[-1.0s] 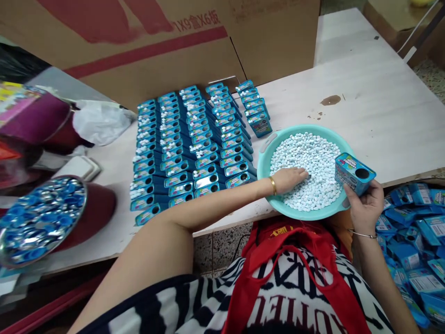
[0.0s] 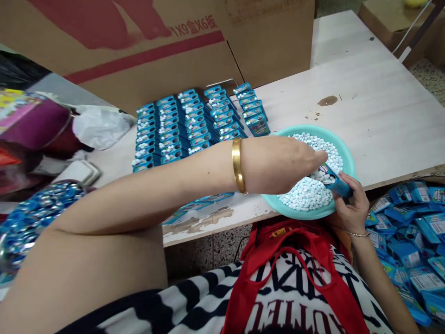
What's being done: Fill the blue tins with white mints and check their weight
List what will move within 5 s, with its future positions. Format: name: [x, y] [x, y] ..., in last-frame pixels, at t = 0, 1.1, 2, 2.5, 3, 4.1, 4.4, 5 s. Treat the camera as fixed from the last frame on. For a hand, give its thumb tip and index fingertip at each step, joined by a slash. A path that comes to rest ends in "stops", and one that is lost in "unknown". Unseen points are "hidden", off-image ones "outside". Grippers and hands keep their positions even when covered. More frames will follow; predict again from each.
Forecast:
narrow metal scoop: [320, 173] [298, 179] [305, 166] [302, 151] [306, 185] [320, 165] [334, 168] [262, 108]
blue mint tin: [337, 183] [340, 174] [333, 179] [333, 177] [347, 172] [330, 181] [325, 183] [261, 123]
left hand: [297, 172]/[308, 173] [288, 184]/[296, 179] [290, 166]/[297, 166] [288, 155]/[293, 155] [297, 194]/[304, 191] [307, 173]/[305, 169] [313, 192]/[328, 166] [264, 127]/[256, 125]
right hand: [335, 193]/[340, 177] [336, 187]/[350, 176] [335, 191]/[340, 174] [334, 190]/[343, 174] [337, 185]/[355, 175] unknown

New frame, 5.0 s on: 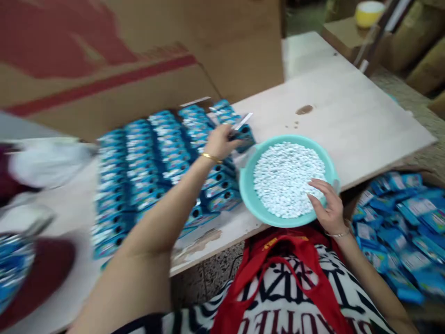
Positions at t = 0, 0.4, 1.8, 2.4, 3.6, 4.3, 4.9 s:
narrow metal scoop: [241, 123] [250, 137] [287, 175] [298, 177] [286, 178] [285, 166] [285, 191]
blue mint tin: hidden hidden [334, 171] [308, 179] [305, 176] [307, 174] [312, 173]
left hand: [246, 141]/[237, 140] [257, 147]/[251, 138] [275, 185]/[281, 178] [273, 176]/[281, 179] [267, 187]/[276, 185] [272, 170]/[279, 170] [277, 197]/[284, 192]
right hand: [312, 200]/[310, 189] [398, 208]/[403, 209] [326, 182]/[332, 164] [307, 186]/[304, 170] [309, 187]/[306, 172] [308, 184]/[311, 169] [309, 181]/[315, 167]

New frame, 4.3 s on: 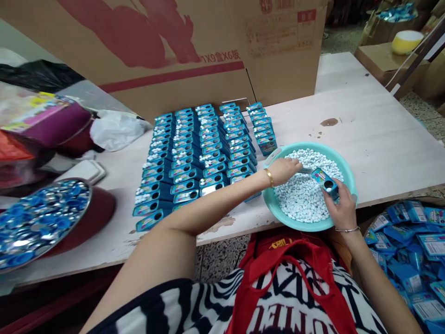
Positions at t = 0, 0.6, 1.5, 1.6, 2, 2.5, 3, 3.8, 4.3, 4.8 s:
narrow metal scoop: [305, 171] [302, 194] [302, 182] [305, 192] [301, 199] [317, 178] [310, 169] [299, 193] [320, 180] [333, 183]
left hand: [292, 172]/[298, 174] [293, 199]/[300, 195] [290, 180]/[295, 181] [296, 195]/[301, 196] [294, 203]/[300, 200] [300, 177]/[302, 182] [296, 172]/[299, 171] [291, 197]/[300, 195] [305, 175]/[309, 179] [319, 196]/[324, 181]

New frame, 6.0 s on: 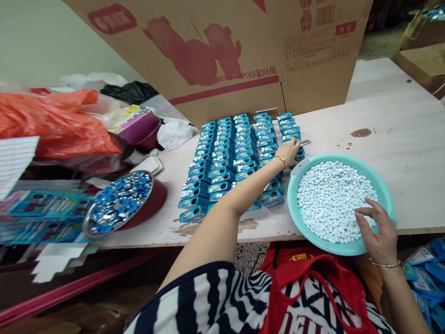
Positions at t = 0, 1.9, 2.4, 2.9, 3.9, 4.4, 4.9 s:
narrow metal scoop: [303, 143] [332, 186] [338, 207] [319, 178] [338, 194] [341, 180] [336, 214]
blue mint tin: hidden outside [411, 270] [418, 271] [353, 209] [359, 208] [381, 206]
left hand: [301, 162]/[300, 145] [320, 188]/[323, 186] [330, 209]/[335, 209] [312, 184]/[315, 182] [327, 196]/[331, 192] [330, 181]/[333, 179] [328, 220]/[335, 218]
right hand: [356, 216]/[365, 199] [431, 283]/outside outside/[403, 240] outside/[407, 232] [339, 214]/[362, 190] [342, 215]/[369, 192] [354, 211]/[393, 193]

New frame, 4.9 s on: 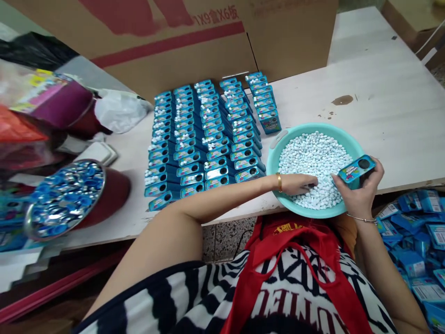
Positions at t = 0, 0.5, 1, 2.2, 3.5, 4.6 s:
narrow metal scoop: [316, 185] [307, 157] hidden [307, 170] [310, 188] [315, 177]
blue mint tin: [357, 171] [336, 176] [333, 177] [338, 173] [344, 172] [344, 173]
left hand: [308, 191]/[316, 189] [296, 163]/[304, 158] [315, 160]/[317, 166] [297, 178]/[303, 172] [301, 192]/[306, 188] [307, 182]/[311, 182]
right hand: [332, 179]/[368, 157] [321, 185]/[346, 159] [319, 185]/[343, 160] [332, 178]/[341, 165] [335, 177]/[351, 165] [335, 177]/[351, 167]

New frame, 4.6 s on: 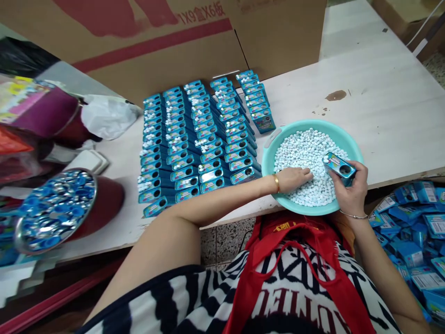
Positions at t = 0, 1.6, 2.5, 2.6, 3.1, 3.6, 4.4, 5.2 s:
narrow metal scoop: [311, 174] [334, 167] [270, 119] [288, 137] [314, 162] [312, 177] hidden [312, 178]
blue mint tin: [340, 169] [330, 176] [267, 129] stops
blue mint tin: hidden hidden hidden hidden [399, 220] [390, 190] [334, 177] [348, 164]
left hand: [304, 180]/[308, 180] [320, 173]/[325, 164] [272, 131]/[267, 123] [283, 143]/[281, 139] [305, 167]/[310, 167] [304, 184]/[310, 179] [313, 161]/[311, 169] [304, 184]/[314, 183]

